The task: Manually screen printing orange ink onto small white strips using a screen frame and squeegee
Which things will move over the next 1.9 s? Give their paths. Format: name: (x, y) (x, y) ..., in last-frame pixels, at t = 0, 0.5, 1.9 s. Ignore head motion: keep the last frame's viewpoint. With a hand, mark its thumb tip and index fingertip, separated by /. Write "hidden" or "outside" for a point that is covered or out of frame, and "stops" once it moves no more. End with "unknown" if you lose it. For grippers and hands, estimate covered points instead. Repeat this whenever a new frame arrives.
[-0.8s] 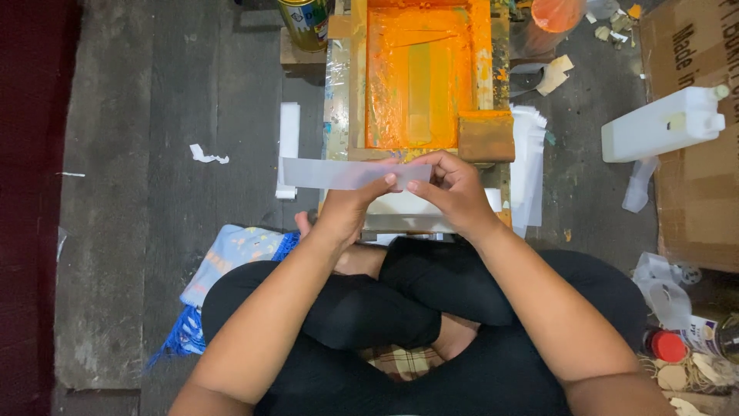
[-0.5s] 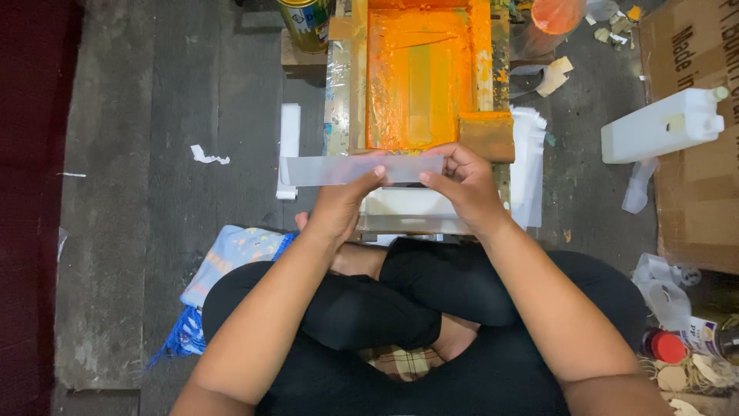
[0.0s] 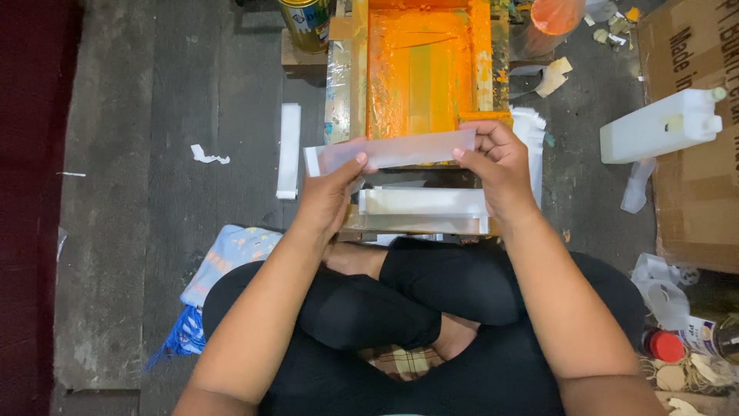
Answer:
translucent white strip: (390, 153) (387, 142) (286, 148)
left hand: (365, 164)/(361, 146) (316, 139)/(311, 123) (289, 196)/(281, 200)
right hand: (454, 151)/(463, 127) (450, 150)/(460, 127) (300, 114)/(291, 108)

